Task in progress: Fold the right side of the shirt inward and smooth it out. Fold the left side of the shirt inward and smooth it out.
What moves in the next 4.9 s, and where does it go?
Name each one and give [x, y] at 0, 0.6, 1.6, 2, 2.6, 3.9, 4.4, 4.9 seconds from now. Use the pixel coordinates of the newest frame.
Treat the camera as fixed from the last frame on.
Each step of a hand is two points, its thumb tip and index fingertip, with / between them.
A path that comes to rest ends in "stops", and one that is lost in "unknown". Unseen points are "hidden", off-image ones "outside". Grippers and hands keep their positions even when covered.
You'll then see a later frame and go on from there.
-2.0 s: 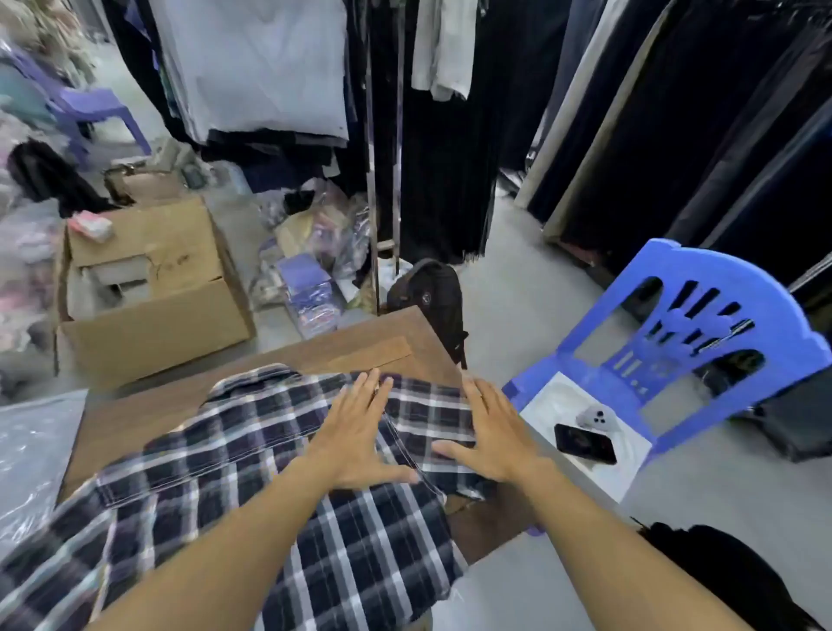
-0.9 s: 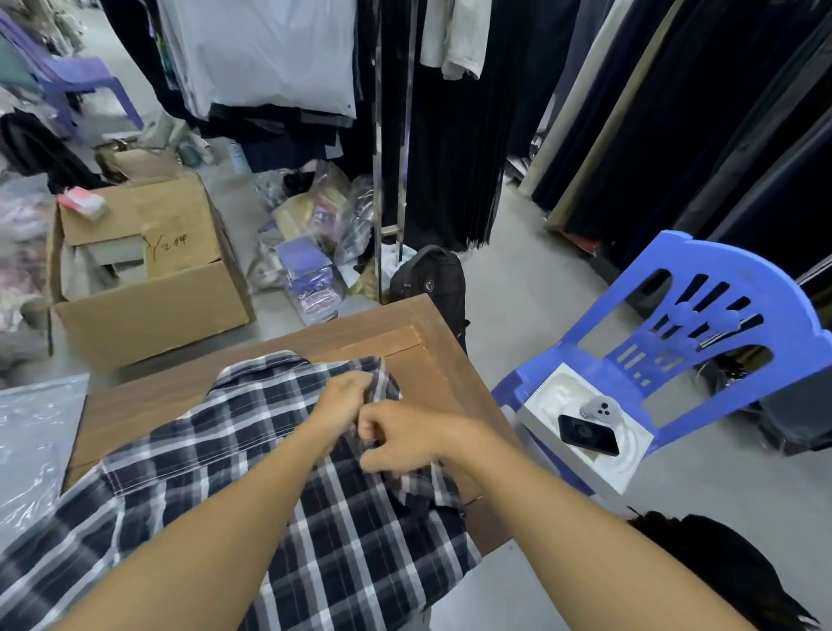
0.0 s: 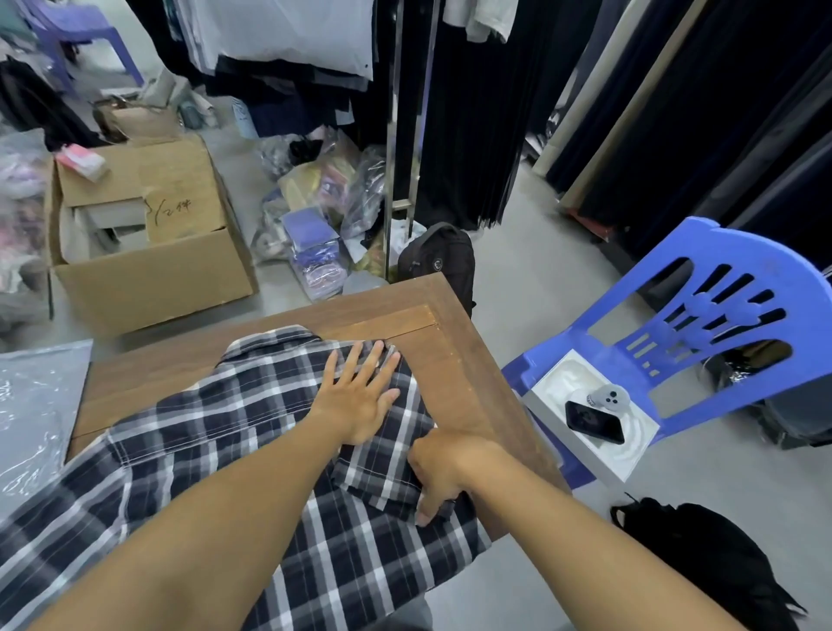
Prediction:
dark plaid shirt: [312, 546] [295, 518] [292, 480] [262, 491] [239, 493] [288, 497] [281, 495] [292, 484]
left hand: [397, 388]/[394, 350] [169, 399]/[164, 401] [76, 392]/[76, 396] outside [33, 466]/[14, 474] [133, 543]/[143, 528] [155, 520]/[133, 541] [191, 498]/[168, 434]
right hand: [417, 525]/[440, 490] [393, 359]/[389, 350] [287, 310]/[291, 288] [160, 369]/[130, 356] [161, 355]/[149, 361] [179, 353]/[173, 355] [255, 439]/[237, 404] [279, 441]/[255, 405]

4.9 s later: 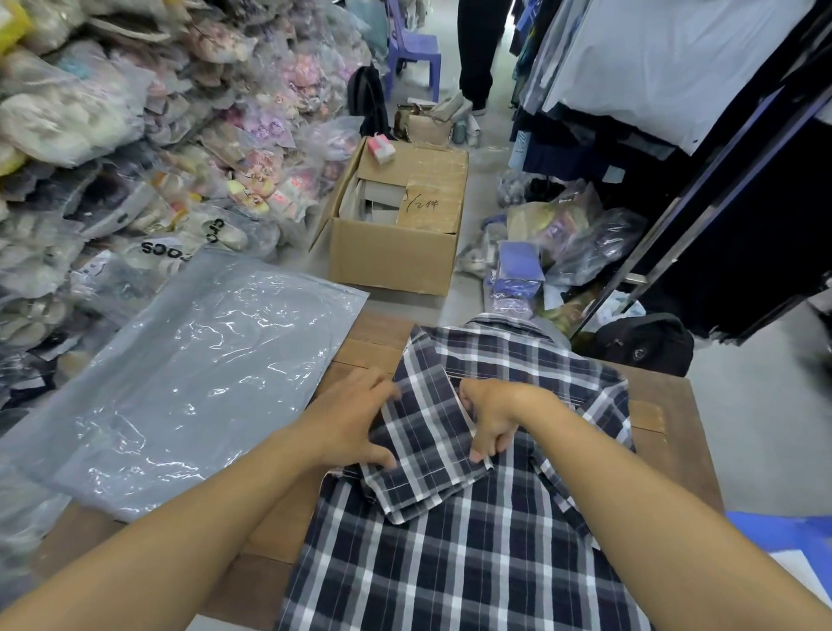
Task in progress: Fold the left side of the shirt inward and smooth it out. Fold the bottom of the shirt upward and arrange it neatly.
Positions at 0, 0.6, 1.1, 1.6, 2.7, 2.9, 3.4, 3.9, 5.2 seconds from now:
dark plaid shirt: [474, 507] [477, 497] [478, 504] [476, 508] [492, 434] [503, 375] [507, 356] [492, 429] [478, 467]
left hand: [403, 466]/[401, 399] [388, 477]/[401, 353] [344, 478]/[346, 449] [410, 523]/[425, 389] [421, 260]/[413, 256] [426, 176]/[414, 169] [411, 196]/[407, 187] [386, 378]/[372, 385] [386, 386]/[364, 392]
right hand: [477, 460]/[462, 412] [470, 439]/[467, 420] [466, 462]/[468, 431] [459, 464]/[469, 433] [645, 330]/[649, 331] [684, 255]/[686, 246] [731, 276]/[715, 256] [632, 413]/[629, 431] [591, 463]/[591, 474]

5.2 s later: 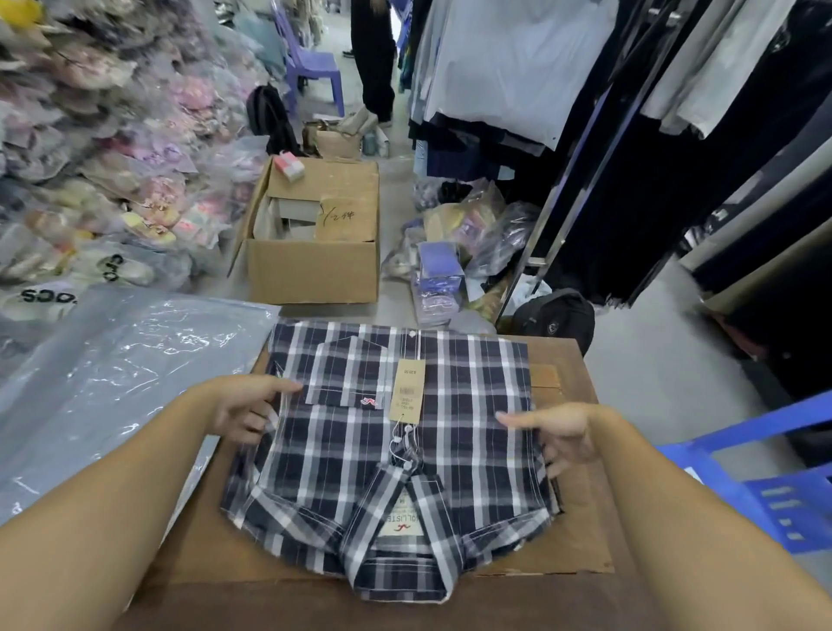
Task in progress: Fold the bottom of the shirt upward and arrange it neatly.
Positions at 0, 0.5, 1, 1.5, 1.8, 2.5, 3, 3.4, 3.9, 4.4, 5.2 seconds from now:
dark plaid shirt: [400, 449] [402, 422] [396, 440] [394, 423] [394, 419] [406, 436] [447, 447] [420, 459] [356, 466] [358, 444] [368, 442]
left hand: [303, 390]/[285, 401] [296, 336]/[300, 332] [318, 341]/[289, 376] [281, 311]/[290, 324] [290, 305]/[258, 308] [392, 474]/[408, 366] [442, 492]/[446, 378] [419, 470]/[401, 367] [294, 353]/[310, 378] [312, 370]/[311, 360] [374, 408]/[354, 350]
right hand: [493, 423]/[501, 434] [514, 357]/[511, 353] [503, 390]/[508, 404] [514, 346]/[504, 348] [494, 339]/[505, 337] [489, 409]/[506, 406] [544, 428]/[531, 393] [451, 411]/[448, 362] [300, 416]/[342, 372] [287, 451]/[304, 400] [381, 373]/[391, 341]

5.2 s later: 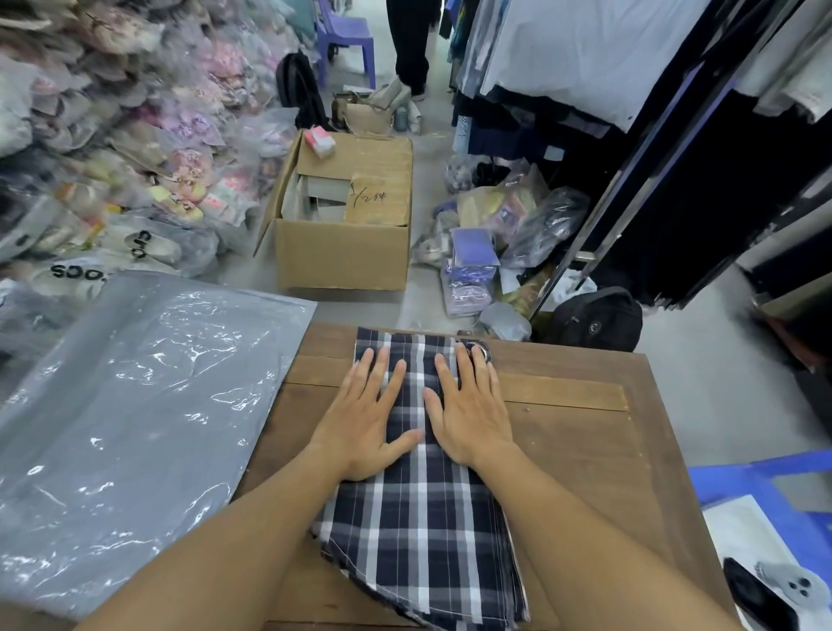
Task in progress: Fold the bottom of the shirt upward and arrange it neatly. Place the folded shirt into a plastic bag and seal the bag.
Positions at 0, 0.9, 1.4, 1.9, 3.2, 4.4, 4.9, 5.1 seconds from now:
dark plaid shirt: [422, 475] [413, 485] [415, 475] [531, 480] [557, 433] [557, 433] [557, 433] [566, 462]
translucent grey plastic bag: [137, 423] [137, 423] [137, 423] [137, 423] [138, 459] [174, 465] [178, 416] [173, 437]
left hand: [423, 429]/[401, 359] [426, 475]/[404, 360] [414, 338]/[412, 335] [421, 443]/[414, 445] [278, 427]/[263, 418] [233, 321]/[237, 321] [249, 333]/[255, 312] [277, 379]/[283, 375]
right hand: [430, 387]/[440, 348] [419, 462]/[434, 412] [482, 493]/[499, 474] [586, 423]/[565, 395] [275, 326]/[295, 317] [318, 375]/[327, 375] [352, 391]/[357, 398] [403, 431]/[396, 431]

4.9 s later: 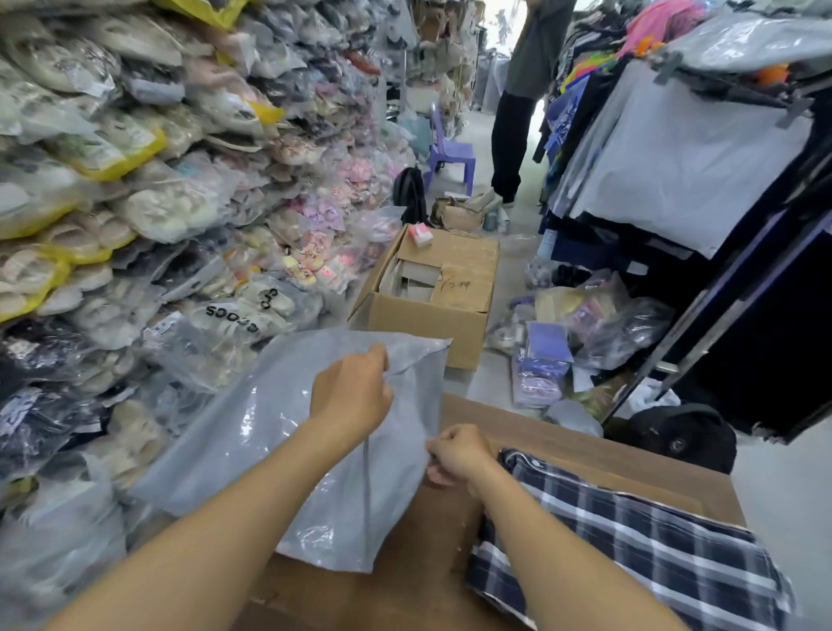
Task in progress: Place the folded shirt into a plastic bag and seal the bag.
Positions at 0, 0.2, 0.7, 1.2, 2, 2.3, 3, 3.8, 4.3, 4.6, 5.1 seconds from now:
dark plaid shirt: [630, 553] [633, 568] [631, 570] [545, 532] [517, 523] [507, 529] [460, 512] [339, 464] [328, 467] [361, 486] [362, 466]
translucent grey plastic bag: [299, 436] [322, 471] [355, 480] [373, 474] [377, 485] [392, 483] [377, 490] [385, 472] [394, 476] [443, 493] [486, 461]
left hand: [375, 379]/[381, 364] [386, 419]/[391, 417] [405, 451]/[416, 438] [422, 451]/[433, 446] [444, 457]/[452, 451] [452, 465]/[462, 455] [458, 468]/[464, 455] [464, 465]/[468, 452] [490, 486]/[492, 466] [539, 531]/[540, 506] [564, 414]/[566, 426]
right hand: [435, 446]/[440, 451] [475, 492]/[468, 492] [505, 502]/[490, 495] [443, 501]/[432, 494] [549, 460]/[557, 438] [538, 471]/[550, 453] [554, 497]/[575, 504] [466, 460]/[466, 465] [482, 484]/[474, 469] [566, 433]/[554, 450] [575, 429]/[567, 442]

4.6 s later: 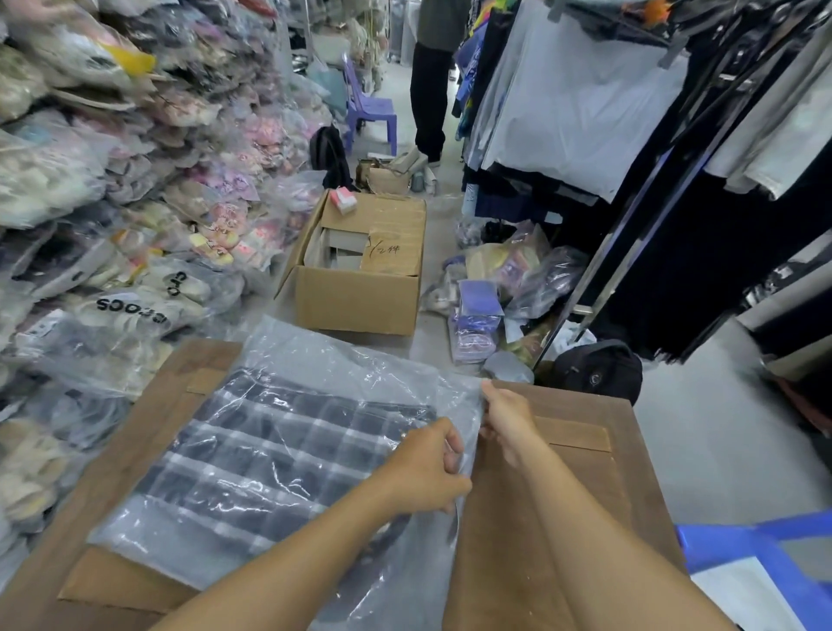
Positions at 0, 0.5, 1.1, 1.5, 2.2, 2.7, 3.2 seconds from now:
dark plaid shirt: [286, 468] [295, 443] [324, 456] [368, 460] [375, 463] [417, 467] [414, 462]
translucent grey plastic bag: [299, 475] [310, 463] [339, 465] [369, 454] [376, 457] [429, 471] [420, 463]
left hand: [457, 482]/[458, 458] [481, 366]/[485, 377] [481, 340]/[479, 354] [480, 316]/[481, 328] [490, 317]/[487, 328] [420, 436]/[405, 373] [388, 484]/[386, 379]
right hand: [485, 383]/[474, 401] [494, 378]/[486, 392] [482, 402]/[487, 418] [488, 511]/[491, 521] [478, 479]/[481, 483] [537, 444]/[558, 426] [449, 461]/[474, 404]

